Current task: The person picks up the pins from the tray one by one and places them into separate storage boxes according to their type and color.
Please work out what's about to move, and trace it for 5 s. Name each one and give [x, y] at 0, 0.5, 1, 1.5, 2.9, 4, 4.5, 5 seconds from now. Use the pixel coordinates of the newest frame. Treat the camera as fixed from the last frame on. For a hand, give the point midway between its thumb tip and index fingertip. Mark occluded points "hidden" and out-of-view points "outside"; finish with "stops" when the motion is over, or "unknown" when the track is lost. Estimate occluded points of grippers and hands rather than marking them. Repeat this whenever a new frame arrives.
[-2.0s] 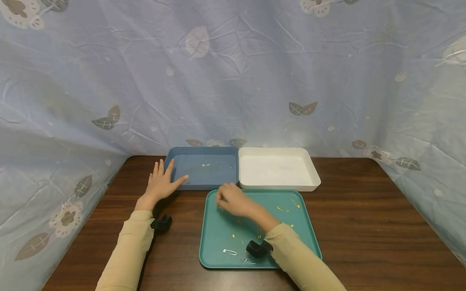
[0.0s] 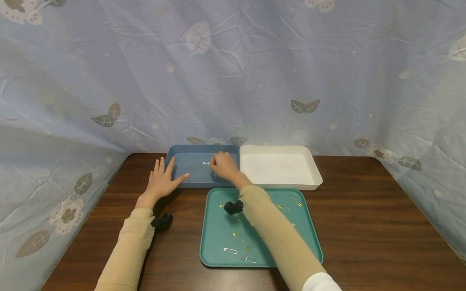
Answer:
right hand: [211, 166] [212, 165] [218, 163] [229, 162] [251, 190] [255, 248] [252, 246] [251, 248]

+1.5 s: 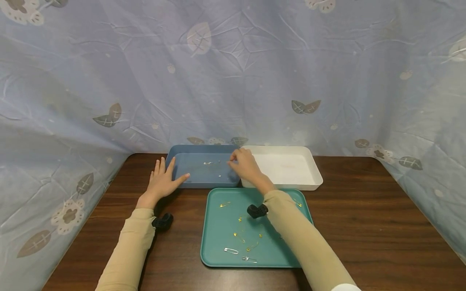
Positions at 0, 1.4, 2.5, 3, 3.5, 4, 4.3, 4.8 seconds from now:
silver safety pin: hidden [252, 247] [252, 247] [252, 247] [250, 248] [249, 246] [246, 240] [238, 221]
right hand: [229, 162] [252, 190] [256, 248] [252, 246] [252, 248] [253, 244] [250, 237] [241, 220]

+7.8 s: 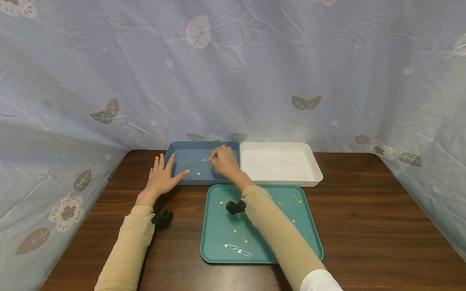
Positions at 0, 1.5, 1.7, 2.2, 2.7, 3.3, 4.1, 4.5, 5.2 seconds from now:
silver safety pin: [245, 253] [245, 253] [245, 253] [245, 253] [245, 253] [245, 253] [244, 253] [244, 254] [240, 243]
right hand: [211, 159] [236, 175] [240, 179] [246, 195] [247, 221] [247, 247] [249, 250] [249, 250] [245, 240]

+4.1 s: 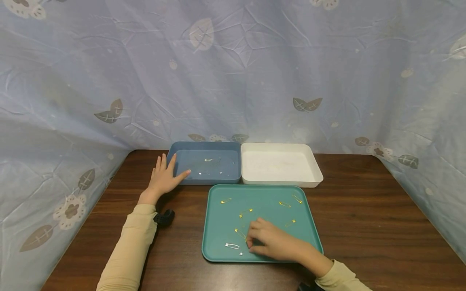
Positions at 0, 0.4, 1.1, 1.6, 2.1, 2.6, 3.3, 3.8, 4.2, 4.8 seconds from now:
silver safety pin: [245, 251] [245, 252] [241, 242] [234, 223] [224, 202] [215, 183] [205, 165] [200, 159] [198, 160] [199, 164]
right hand: [250, 249] [250, 249] [246, 239] [238, 220] [228, 200] [221, 183] [210, 166] [203, 160] stops

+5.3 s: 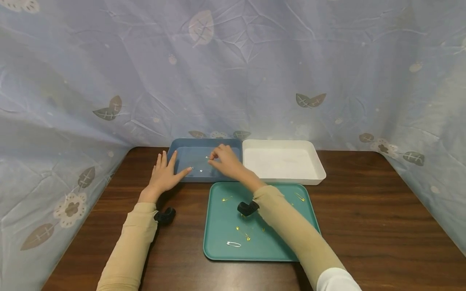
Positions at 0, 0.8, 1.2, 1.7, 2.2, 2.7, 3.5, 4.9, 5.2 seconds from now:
silver safety pin: [234, 244] [234, 244] [234, 244] [234, 244] [234, 244] [234, 244] [231, 246] [213, 208] [210, 196]
right hand: [210, 162] [225, 181] [232, 195] [238, 214] [238, 230] [236, 244] [236, 243] [218, 207] [215, 195]

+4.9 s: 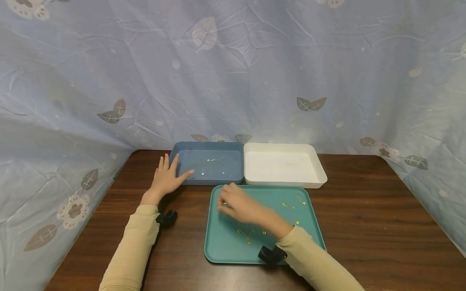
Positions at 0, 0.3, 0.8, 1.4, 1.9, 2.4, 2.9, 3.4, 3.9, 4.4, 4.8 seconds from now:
silver safety pin: [214, 210] [211, 198] [209, 177] [203, 160] [200, 154] [198, 151] [197, 162] stops
right hand: [219, 209] [217, 198] [214, 178] [208, 161] [203, 154] [200, 152] [202, 152] [213, 152] [233, 151] [257, 150] [275, 151]

